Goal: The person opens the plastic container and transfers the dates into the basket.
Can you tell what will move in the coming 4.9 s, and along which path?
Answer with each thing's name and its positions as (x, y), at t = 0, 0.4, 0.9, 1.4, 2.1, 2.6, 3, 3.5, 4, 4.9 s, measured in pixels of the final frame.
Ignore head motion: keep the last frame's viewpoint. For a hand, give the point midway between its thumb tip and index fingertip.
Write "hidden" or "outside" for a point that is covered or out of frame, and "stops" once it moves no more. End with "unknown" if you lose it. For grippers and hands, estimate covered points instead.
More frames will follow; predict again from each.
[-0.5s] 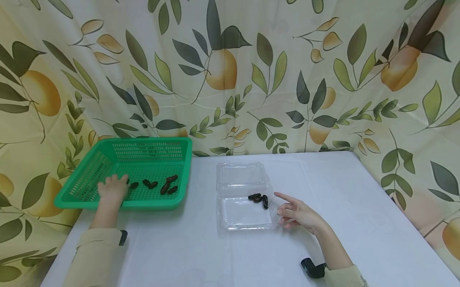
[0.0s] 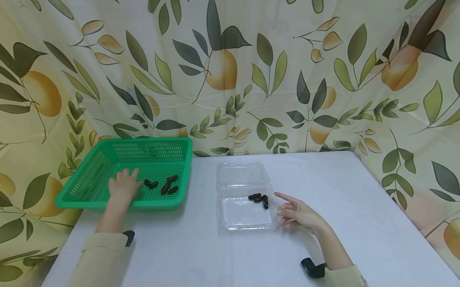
left hand: (150, 176) (167, 170) (191, 167) (220, 174) (252, 193) (260, 198) (262, 199) stops

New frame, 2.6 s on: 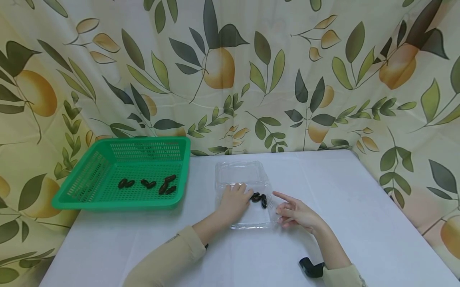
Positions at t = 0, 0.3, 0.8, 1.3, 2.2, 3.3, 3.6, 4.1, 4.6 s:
dark brown date: (254, 195) (254, 195) (255, 195) (255, 196) (255, 197) (255, 192) (249, 188) (230, 183) (206, 175)
left hand: (259, 197) (260, 198) (260, 199) (260, 200) (260, 201) (256, 193) (249, 191) (232, 188) (208, 180)

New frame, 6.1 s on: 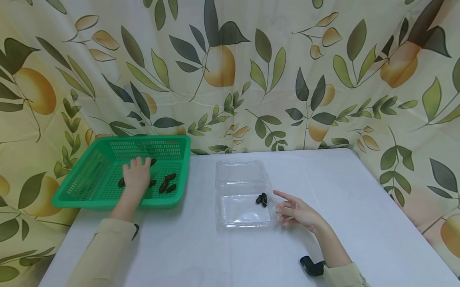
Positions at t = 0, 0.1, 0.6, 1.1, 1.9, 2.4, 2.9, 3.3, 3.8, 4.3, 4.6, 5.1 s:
dark brown date: (153, 162) (154, 163) (158, 167) (155, 178) stops
left hand: (155, 167) (156, 167) (162, 168) (165, 167) (188, 156) (220, 167) (246, 186) (259, 193) (266, 197) (268, 200) (269, 200) (265, 198)

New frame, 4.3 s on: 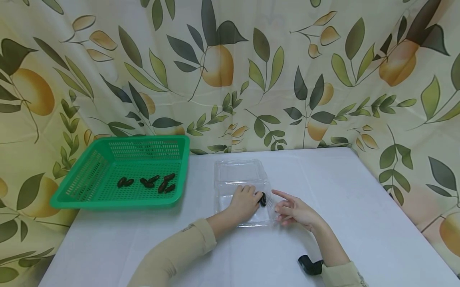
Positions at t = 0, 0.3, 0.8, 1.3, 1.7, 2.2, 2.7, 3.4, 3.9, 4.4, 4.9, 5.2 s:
dark brown date: (259, 199) (260, 199) hidden hidden hidden hidden (209, 165) (160, 158) (136, 160) (119, 165) (111, 173) (107, 176)
left hand: (268, 199) (268, 199) (264, 198) (263, 196) (261, 190) (242, 183) (214, 170) (166, 161) (142, 162) (126, 167) (117, 175) (112, 176)

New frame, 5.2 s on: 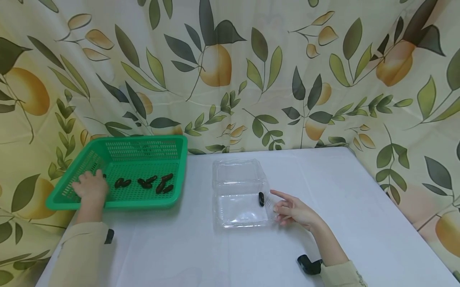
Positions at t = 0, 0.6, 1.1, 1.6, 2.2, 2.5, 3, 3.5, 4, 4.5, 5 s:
dark brown date: (104, 176) hidden hidden (107, 188) stops
left hand: (109, 177) (105, 177) (110, 173) (138, 162) (186, 162) (212, 170) (248, 190) (268, 201) (269, 200) (269, 199) (265, 198)

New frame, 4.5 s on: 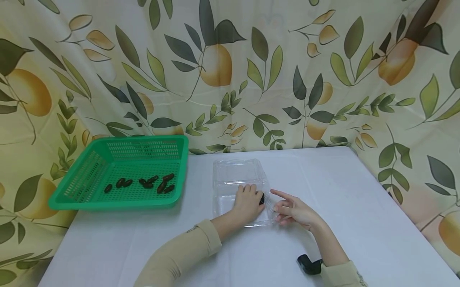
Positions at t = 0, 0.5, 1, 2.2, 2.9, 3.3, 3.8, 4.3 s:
dark brown date: (262, 199) (261, 194) (261, 194) (242, 179) (202, 168) (178, 165) (154, 166) hidden
left hand: (270, 199) (266, 198) (265, 197) (244, 183) (206, 171) (181, 169) (157, 171) unknown

